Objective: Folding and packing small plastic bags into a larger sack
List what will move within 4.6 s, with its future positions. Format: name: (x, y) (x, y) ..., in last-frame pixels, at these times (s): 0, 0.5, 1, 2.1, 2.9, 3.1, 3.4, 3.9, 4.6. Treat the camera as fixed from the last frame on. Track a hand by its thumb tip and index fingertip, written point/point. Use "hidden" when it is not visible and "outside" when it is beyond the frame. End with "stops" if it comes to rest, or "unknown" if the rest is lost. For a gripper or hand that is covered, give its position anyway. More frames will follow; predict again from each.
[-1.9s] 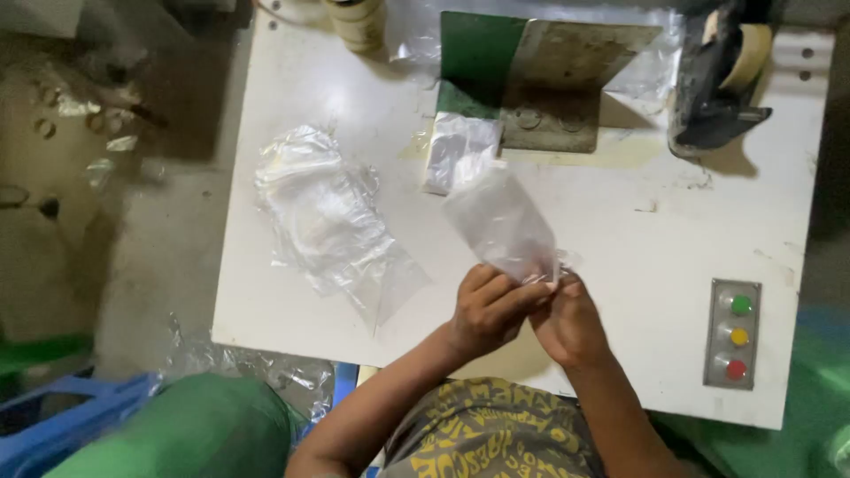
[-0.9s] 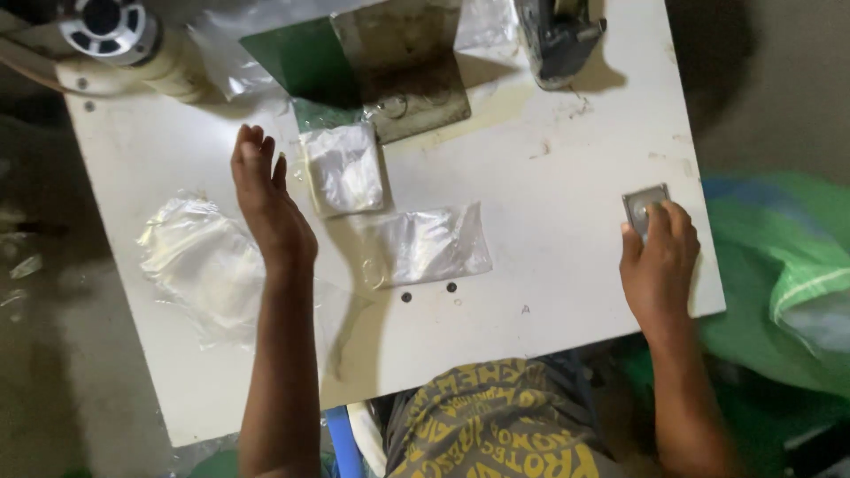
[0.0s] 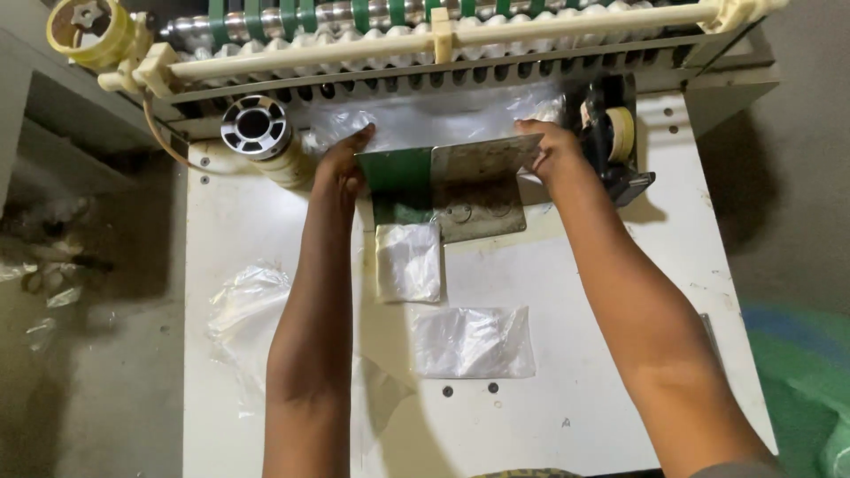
clear packet of folded plastic bags: (473, 343) (473, 343) (468, 333) (444, 259) stops
stack of clear plastic bags: (361, 125) (272, 199) (366, 385) (478, 339) (486, 470) (493, 477) (493, 404) (487, 386) (536, 367)
stack of clear plastic bags: (511, 113) (628, 251) (597, 293) stops
single clear plastic bag: hidden hidden hidden hidden hidden hidden hidden (322, 388) (333, 369)
left hand: (386, 114)/(378, 133) (313, 195)/(266, 187) (341, 453)/(372, 405) (477, 382)/(462, 377) outside outside/(487, 451) (462, 395)/(438, 359) (461, 390)/(446, 355) (317, 371)/(305, 362)
right hand: (516, 116)/(520, 125) (637, 278)/(671, 268) (488, 327)/(500, 295) (497, 390)/(508, 360) outside/(483, 471) (511, 463)/(477, 468) (510, 392)/(506, 376) (497, 399)/(493, 361) (533, 377)/(538, 353)

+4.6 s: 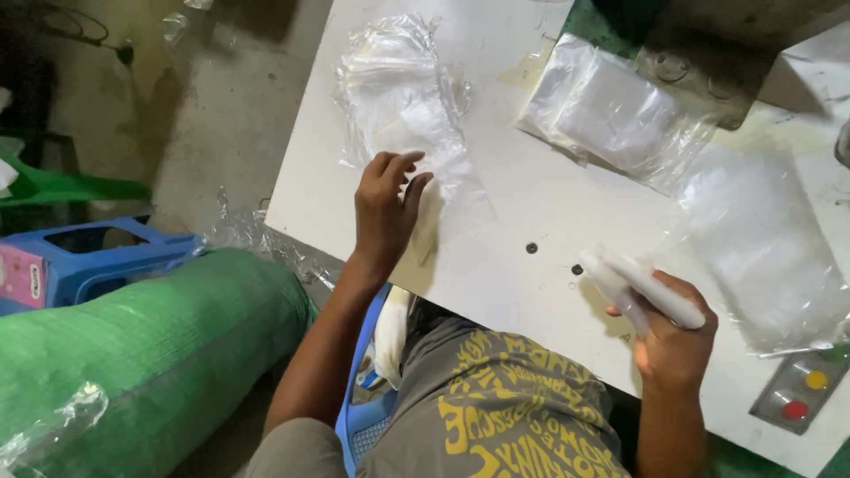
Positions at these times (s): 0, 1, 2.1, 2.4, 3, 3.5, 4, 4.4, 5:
stack of clear plastic bags: (637, 289) (591, 298) (592, 274) (589, 253) (579, 255) (548, 304) (581, 310) (606, 209) (625, 249)
single clear plastic bag: (445, 179) (558, 320) (612, 275) (600, 252) (589, 253) (557, 305) (592, 314) (623, 215) (644, 255)
left hand: (428, 173)/(422, 157) (518, 300)/(547, 315) (614, 275)/(630, 225) (594, 280)/(599, 212) (562, 267)/(577, 221) (564, 289)/(558, 276) (589, 276)/(620, 256) (583, 233)/(627, 230) (595, 269)/(638, 274)
right hand: (631, 296)/(651, 277) (641, 336)/(635, 291) (608, 277)/(601, 268) (659, 253)/(672, 219) (597, 270)/(627, 227) (573, 293)/(566, 282) (612, 289)/(605, 302) outside outside

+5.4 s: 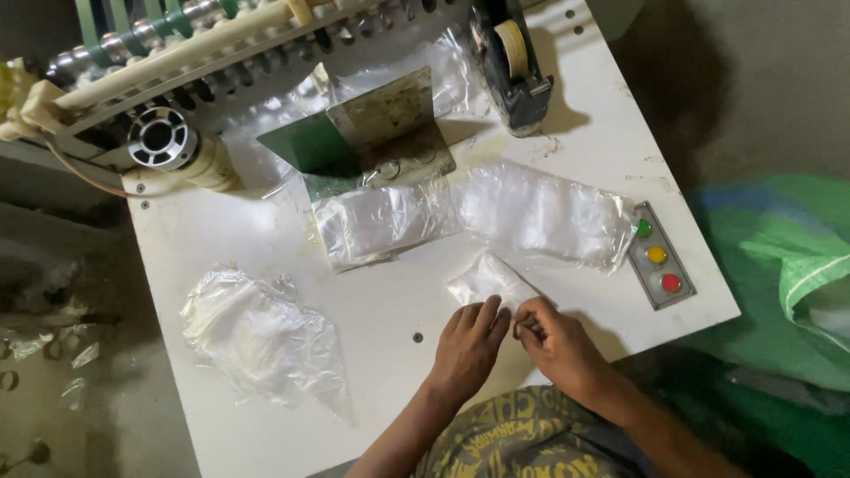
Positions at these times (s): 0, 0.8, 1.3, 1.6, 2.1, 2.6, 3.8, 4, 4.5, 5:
stack of clear plastic bags: (491, 287) (467, 330) stops
stack of clear plastic bags: (547, 216) (533, 230) (526, 241) (534, 421) (464, 395) (462, 378) (539, 251) (467, 280) (511, 269) (446, 396)
single clear plastic bag: hidden hidden hidden hidden hidden (282, 377) (393, 340) (400, 349) (344, 317) (407, 332)
left hand: (496, 323)/(503, 312) (512, 257)/(496, 250) (539, 255)/(472, 234) (456, 384)/(473, 363) (438, 421)/(454, 435) (431, 375)/(428, 389) (384, 352)/(381, 358) (341, 325)/(335, 335) (373, 330)/(351, 328) (439, 353)/(442, 357)
right hand: (518, 334)/(517, 325) (532, 217)/(566, 186) (537, 221)/(536, 211) (564, 393)/(503, 385) (487, 399)/(455, 365) (478, 372)/(475, 373) (535, 252)/(550, 241) (489, 321)/(471, 260) (509, 279)/(512, 262) (454, 399)/(432, 373)

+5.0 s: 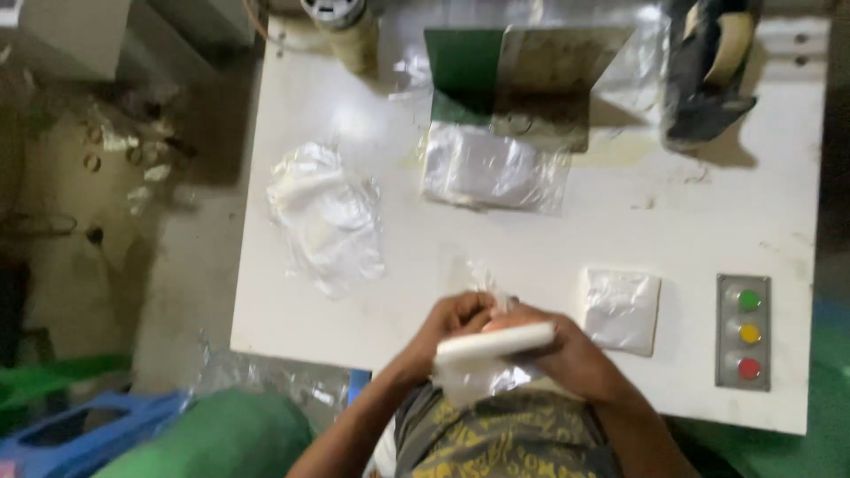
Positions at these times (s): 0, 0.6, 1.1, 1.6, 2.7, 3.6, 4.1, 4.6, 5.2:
stack of clear plastic bags: (491, 356) (516, 318) (501, 237) (516, 268) (517, 343) (551, 269) (576, 274) (596, 282) (626, 297)
single clear plastic bag: (478, 281) (501, 217) (498, 234) (516, 267) (518, 343) (552, 269) (577, 274) (597, 282) (627, 297)
left hand: (499, 314)/(499, 320) (497, 303)/(477, 289) (528, 312)/(533, 299) (514, 284)/(498, 240) (518, 325)/(511, 323) (531, 295)/(562, 276) (570, 307)/(582, 302) (590, 318)/(596, 314) (625, 312)/(630, 306)
right hand: (499, 361)/(487, 329) (530, 317)/(519, 302) (524, 290)/(523, 273) (568, 245)/(568, 223) (524, 316)/(524, 330) (738, 60)/(708, 87) (707, 135)/(702, 145) (723, 126)/(715, 156) (635, 326)/(629, 334)

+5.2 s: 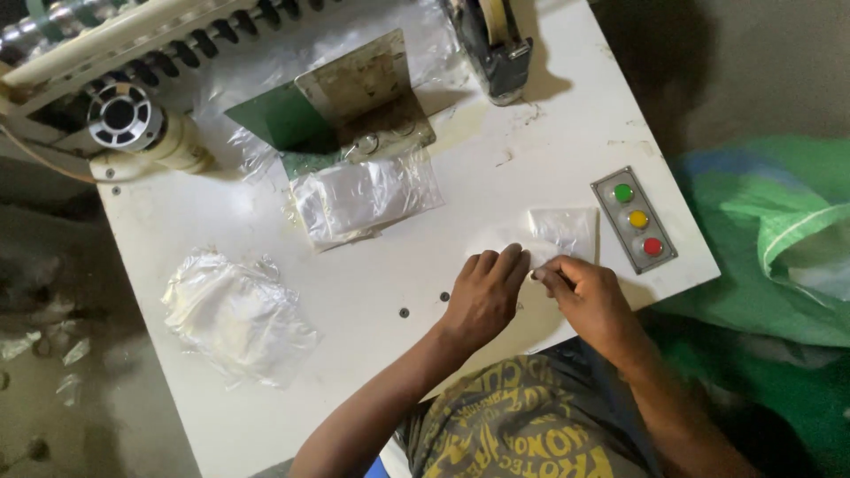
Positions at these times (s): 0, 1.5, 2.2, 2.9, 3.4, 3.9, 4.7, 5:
stack of clear plastic bags: (232, 100) (232, 100) (202, 84) (420, 251) (415, 251) (448, 353) (441, 307) (402, 323)
stack of clear plastic bags: (425, 46) (425, 46) (395, 24) (520, 172) stops
left hand: (522, 270)/(525, 262) (177, 186)/(216, 200) (223, 91)/(212, 100) (421, 289)/(404, 241) (426, 297)/(399, 285) (424, 392)/(438, 412) (399, 323)/(366, 302) (383, 318)/(368, 306)
right hand: (543, 274)/(543, 283) (555, 168)/(557, 135) (431, 35)/(442, 7) (442, 305)/(436, 227) (437, 276)/(435, 244) (485, 341)/(478, 333) (453, 301)/(451, 288) (423, 330)/(422, 292)

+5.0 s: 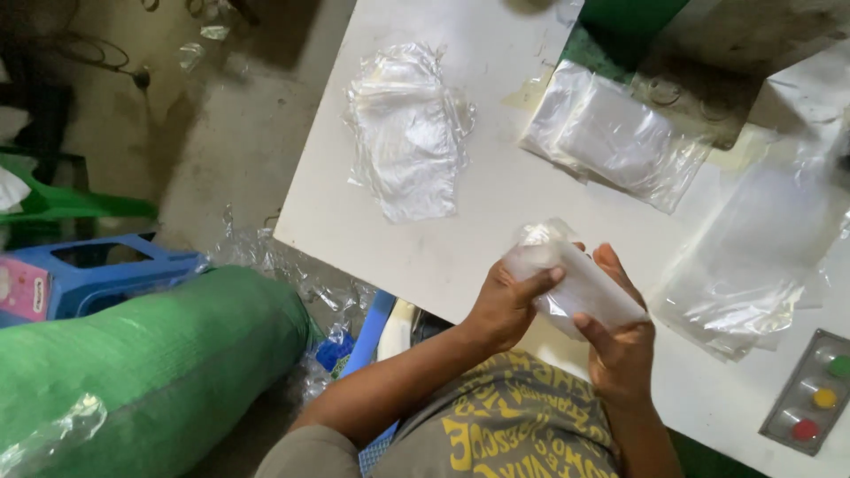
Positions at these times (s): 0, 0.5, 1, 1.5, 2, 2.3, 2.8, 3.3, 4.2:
stack of clear plastic bags: (571, 281) (618, 282) (557, 299) (667, 286) (605, 225) (622, 270) (601, 247) (596, 282) (649, 273)
single clear plastic bag: (414, 157) (424, 157) (521, 269) (648, 232) (613, 226) (628, 270) (608, 246) (602, 282) (659, 276)
left hand: (568, 265)/(559, 240) (424, 193)/(418, 194) (541, 298)/(550, 286) (646, 311)/(667, 281) (647, 316)/(682, 304) (612, 276)/(631, 240) (593, 279)/(606, 233) (570, 277)/(576, 230) (628, 279)/(643, 252)
right hand: (572, 301)/(600, 270) (613, 303)/(624, 281) (576, 314)/(567, 278) (661, 293)/(671, 257) (634, 281)/(619, 272) (630, 281)/(617, 274) (566, 294)/(596, 250) (618, 281)/(636, 249) (646, 290)/(649, 278)

